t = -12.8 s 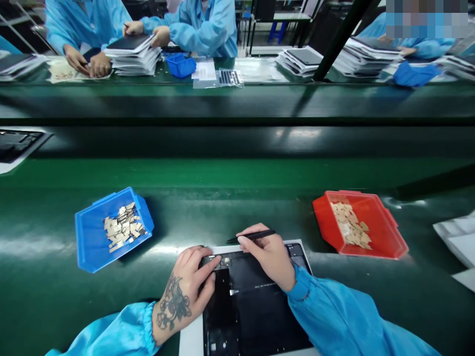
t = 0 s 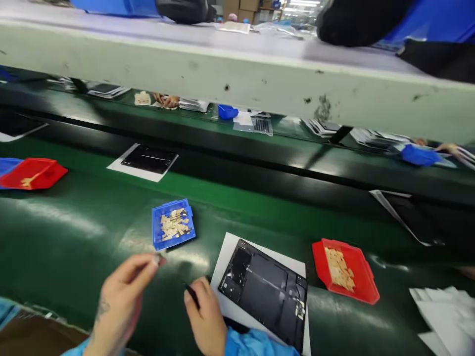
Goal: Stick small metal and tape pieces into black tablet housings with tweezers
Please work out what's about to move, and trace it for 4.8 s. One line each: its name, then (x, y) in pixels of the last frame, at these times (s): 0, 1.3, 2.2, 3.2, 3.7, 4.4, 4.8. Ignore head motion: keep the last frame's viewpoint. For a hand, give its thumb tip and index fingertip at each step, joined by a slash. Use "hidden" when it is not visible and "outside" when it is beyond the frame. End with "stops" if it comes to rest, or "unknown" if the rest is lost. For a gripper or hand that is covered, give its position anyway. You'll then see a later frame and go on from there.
black tweezers: (192, 294) hidden (169, 266) stops
black tablet housing: (263, 293) (257, 287) (246, 304) (247, 294) (247, 294) (249, 298) (250, 299)
white-handled scalpel: (159, 258) (322, 339) (251, 291) (225, 325) (225, 322) stops
white protective sheet: (260, 293) (252, 290) (247, 308) stops
left hand: (162, 265)/(160, 260) (247, 240)/(246, 239) (202, 341)/(214, 328) (227, 325)/(233, 324) (224, 327)/(233, 325) (209, 345)/(217, 333) (212, 347)/(219, 326)
right hand: (189, 293)/(184, 295) (311, 327)/(311, 323) (260, 297)/(252, 282) (238, 340)/(231, 333) (241, 327)/(230, 324) (235, 322)/(228, 318) (235, 333)/(226, 316)

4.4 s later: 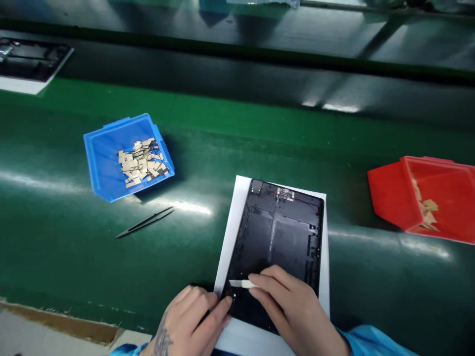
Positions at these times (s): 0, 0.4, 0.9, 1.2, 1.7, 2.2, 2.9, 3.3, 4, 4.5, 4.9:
white-handled scalpel: (243, 284) (239, 282) (239, 280) (237, 278) stops
left hand: (221, 314)/(232, 299) (226, 315)/(233, 289) (225, 315)/(225, 283) (218, 282)/(220, 283) (222, 280)/(221, 293) (221, 279)/(219, 298) (221, 279)/(218, 297) (220, 279)/(221, 291) stops
right hand: (258, 286)/(246, 280) (259, 298)/(243, 276) (256, 297)/(244, 273) (263, 299)/(242, 276) (264, 295)/(239, 277) (264, 295)/(240, 277) (260, 296)/(239, 276) (262, 297)/(239, 277) (259, 297)/(239, 276) stops

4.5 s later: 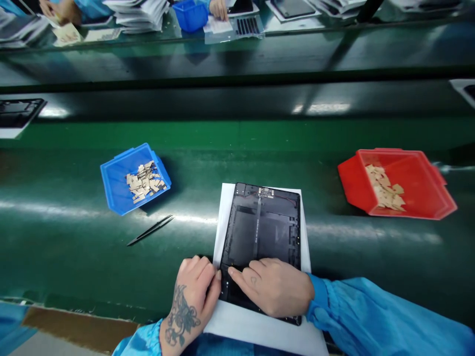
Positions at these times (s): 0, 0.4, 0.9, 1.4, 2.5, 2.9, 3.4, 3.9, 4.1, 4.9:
left hand: (216, 270)/(214, 286) (215, 272)/(215, 285) (215, 273)/(217, 284) (215, 271)/(215, 285) (215, 271)/(217, 283) (215, 271)/(215, 284) (215, 271)/(216, 282) (215, 278)/(221, 272) (214, 280)/(221, 269) (214, 281)/(223, 268)
right hand: (245, 285)/(230, 270) (246, 285)/(230, 271) (248, 285)/(230, 270) (247, 284)/(230, 270) (246, 289)/(228, 270) (246, 291)/(231, 271) (244, 288)/(232, 269) (255, 277)/(232, 265) stops

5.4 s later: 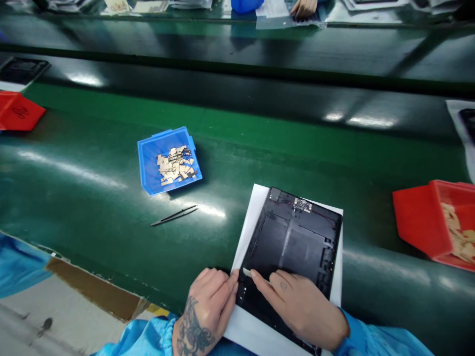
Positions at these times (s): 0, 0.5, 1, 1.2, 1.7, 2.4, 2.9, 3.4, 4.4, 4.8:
white-handled scalpel: (249, 273) (248, 274) (264, 279) (261, 276) (256, 273) (253, 273) (252, 273) (253, 273) stops
left hand: (232, 286)/(243, 276) (232, 286)/(244, 276) (232, 287)/(245, 273) (229, 300)/(237, 277) (230, 300)/(230, 290) (229, 298)/(229, 291) (229, 300)/(229, 292) (230, 298)/(228, 291) (237, 304)/(234, 273) (237, 303)/(234, 274)
right hand: (277, 290)/(251, 271) (276, 296)/(251, 273) (277, 282)/(271, 291) (272, 277)/(266, 290) (265, 276)/(267, 290) (263, 279)/(265, 293) (263, 281)/(264, 293) (265, 283)/(266, 296) (264, 281)/(266, 296) (267, 279)/(269, 296)

